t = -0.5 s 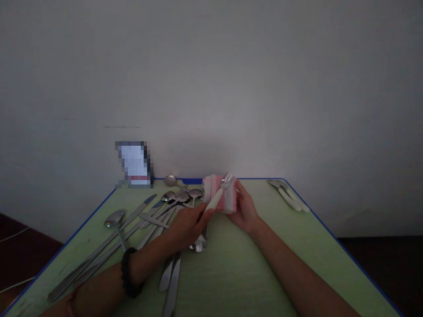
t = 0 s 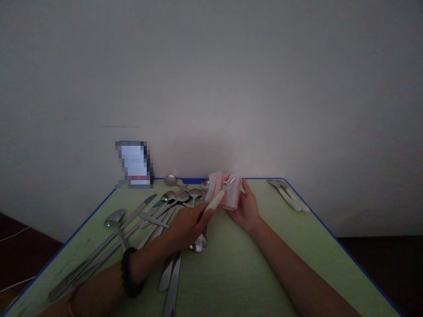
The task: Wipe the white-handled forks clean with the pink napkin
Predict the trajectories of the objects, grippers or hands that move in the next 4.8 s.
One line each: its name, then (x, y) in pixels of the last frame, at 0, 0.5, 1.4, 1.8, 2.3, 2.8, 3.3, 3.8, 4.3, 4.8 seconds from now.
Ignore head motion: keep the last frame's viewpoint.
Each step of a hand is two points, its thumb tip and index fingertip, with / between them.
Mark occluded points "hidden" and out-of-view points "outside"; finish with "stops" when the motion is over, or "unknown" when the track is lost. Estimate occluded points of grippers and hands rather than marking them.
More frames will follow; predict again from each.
left hand: (212, 209)/(206, 221) (212, 208)/(207, 221) (212, 208)/(206, 221) (211, 208)/(206, 221) (210, 206)/(205, 217) (208, 203)/(206, 207) (205, 203)/(210, 192) (200, 198)/(207, 194) (195, 194)/(199, 192) (208, 208)/(212, 205)
right hand: (238, 178)/(223, 178) (233, 178)/(217, 179) (234, 178)/(217, 177) (234, 178)/(217, 177) (236, 179)/(222, 176) (235, 179)/(224, 177) (237, 178)/(225, 176) (227, 183)/(224, 185) (221, 192)/(219, 191) (225, 184)/(223, 188)

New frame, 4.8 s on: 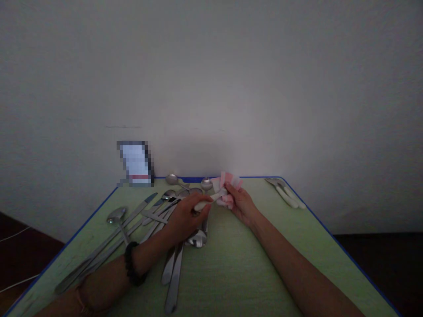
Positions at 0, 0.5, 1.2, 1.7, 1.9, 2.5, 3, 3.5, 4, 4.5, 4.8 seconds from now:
white-handled fork: (213, 197) (213, 195) (212, 196) (213, 195) (212, 194) (210, 187) (214, 192) stops
left hand: (208, 204)/(212, 202) (208, 202)/(212, 198) (209, 205)/(214, 198) (210, 206)/(215, 197) (209, 203)/(212, 192) (200, 193)/(203, 191) (205, 196)/(206, 212) (205, 196)/(207, 211) (208, 198)/(208, 205) stops
right hand: (224, 182)/(223, 185) (230, 179)/(225, 180) (225, 185)/(223, 182) (225, 184)/(224, 181) (226, 185)/(225, 181) (225, 192)/(223, 183) (237, 177)/(229, 172) (233, 180)/(228, 175) (236, 176)/(226, 174) stops

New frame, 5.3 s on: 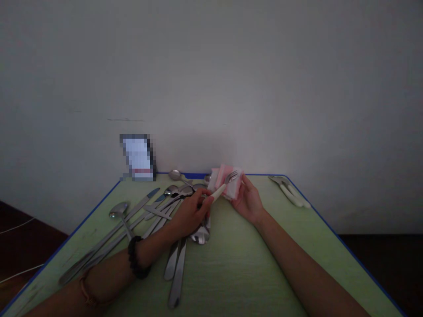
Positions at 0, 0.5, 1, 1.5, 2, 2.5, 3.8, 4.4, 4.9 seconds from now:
pink striped napkin: (226, 181) (226, 181) (226, 181) (225, 180) (227, 176) (230, 180) (232, 181) (235, 179) (237, 177)
left hand: (213, 197)/(212, 199) (213, 197)/(212, 199) (209, 193)/(212, 191) (209, 192)/(210, 194) (210, 194)/(214, 194) (213, 200)/(218, 200) (213, 200)/(216, 207) (217, 199)/(212, 212) (216, 197)/(214, 208)
right hand: (239, 173)/(229, 170) (239, 173)/(229, 170) (237, 174)/(228, 172) (237, 177)/(230, 173) (233, 178)/(231, 177) (230, 179)/(230, 178) (227, 185)/(225, 186) (234, 176)/(227, 183) (234, 175)/(227, 181)

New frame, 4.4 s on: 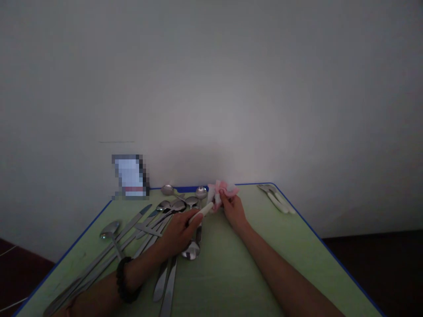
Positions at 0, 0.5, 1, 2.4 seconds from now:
left hand: (203, 214)/(200, 227) (202, 211)/(202, 222) (203, 213)/(202, 224) (202, 217)/(204, 214)

